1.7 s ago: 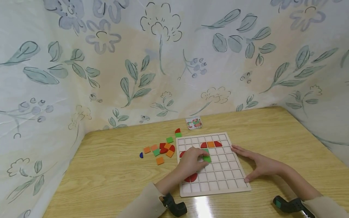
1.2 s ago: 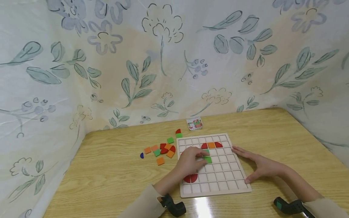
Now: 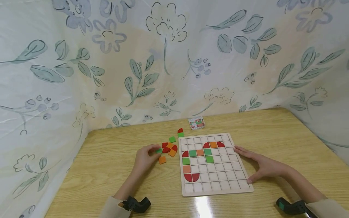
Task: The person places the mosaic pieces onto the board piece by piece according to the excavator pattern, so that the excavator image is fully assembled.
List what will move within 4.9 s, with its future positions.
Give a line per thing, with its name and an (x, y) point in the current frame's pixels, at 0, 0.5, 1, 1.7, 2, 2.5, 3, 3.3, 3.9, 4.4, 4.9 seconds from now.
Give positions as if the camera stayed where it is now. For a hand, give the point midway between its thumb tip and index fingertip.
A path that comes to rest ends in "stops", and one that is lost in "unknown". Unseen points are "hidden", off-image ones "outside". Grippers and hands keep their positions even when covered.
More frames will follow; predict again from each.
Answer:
teal square tile: (160, 151) (159, 151) (158, 152) (168, 152) (184, 152) (209, 155) (217, 159) stops
left hand: (162, 151) (160, 151) (159, 152) (172, 152) (188, 153) (213, 157) (221, 162) (222, 162) (223, 160) (188, 149) (166, 152)

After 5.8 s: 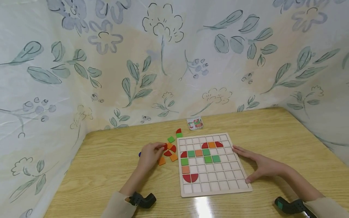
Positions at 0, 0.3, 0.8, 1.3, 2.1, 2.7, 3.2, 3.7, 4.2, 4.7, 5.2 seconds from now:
red quarter-circle tile: (165, 147) (165, 145) (178, 144) (206, 149) (214, 151) stops
left hand: (166, 147) (165, 144) (176, 143) (206, 148) (214, 149) (218, 151) (198, 144) (172, 138) (173, 139) stops

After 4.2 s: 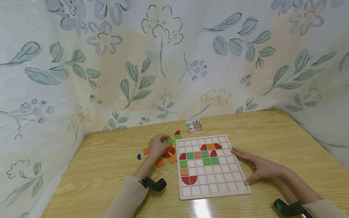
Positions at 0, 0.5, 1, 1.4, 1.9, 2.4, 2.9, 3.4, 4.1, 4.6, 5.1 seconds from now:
green square tile: (170, 140) (170, 140) (172, 139) (188, 144) (211, 149) (219, 153) stops
left hand: (172, 141) (171, 140) (174, 139) (190, 144) (214, 150) (222, 153) (224, 154) (224, 153) (197, 141) (184, 137) (179, 137)

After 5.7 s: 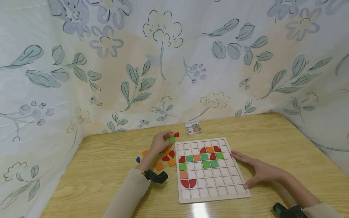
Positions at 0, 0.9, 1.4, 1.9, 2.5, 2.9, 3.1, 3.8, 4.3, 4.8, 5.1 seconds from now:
green square tile: (172, 139) (179, 140) (200, 150) (219, 161) (222, 162) stops
left hand: (175, 138) (183, 139) (204, 150) (224, 162) (226, 163) (226, 164) (227, 164) (224, 162) (207, 161) (173, 159) (150, 159)

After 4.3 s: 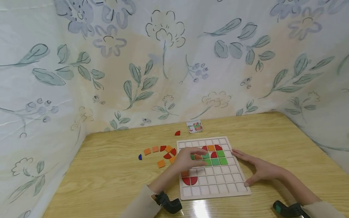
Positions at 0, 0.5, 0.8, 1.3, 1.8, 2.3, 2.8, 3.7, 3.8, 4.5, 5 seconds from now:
small blue semicircle tile: (140, 157) (140, 157) (140, 157) (140, 157) (140, 160) (139, 160) (139, 158) (170, 151) (175, 151) (218, 151) (226, 154)
left hand: (208, 159) (174, 157) (152, 157) (143, 157) (141, 158) (142, 158) (141, 158) (173, 151) (178, 151) (221, 152) (230, 155)

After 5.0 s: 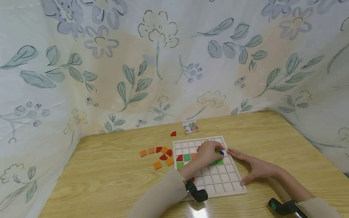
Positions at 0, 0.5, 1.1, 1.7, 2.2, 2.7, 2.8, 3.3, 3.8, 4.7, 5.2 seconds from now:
salmon square tile: (151, 150) (151, 150) (151, 150) (151, 150) (151, 150) (151, 150) (151, 150) (151, 150) (150, 150) (160, 147) (192, 155)
left hand: (226, 154) (228, 154) (230, 153) (221, 149) (174, 147) (150, 148) (150, 149) (152, 150) (151, 150) (163, 147) (194, 155)

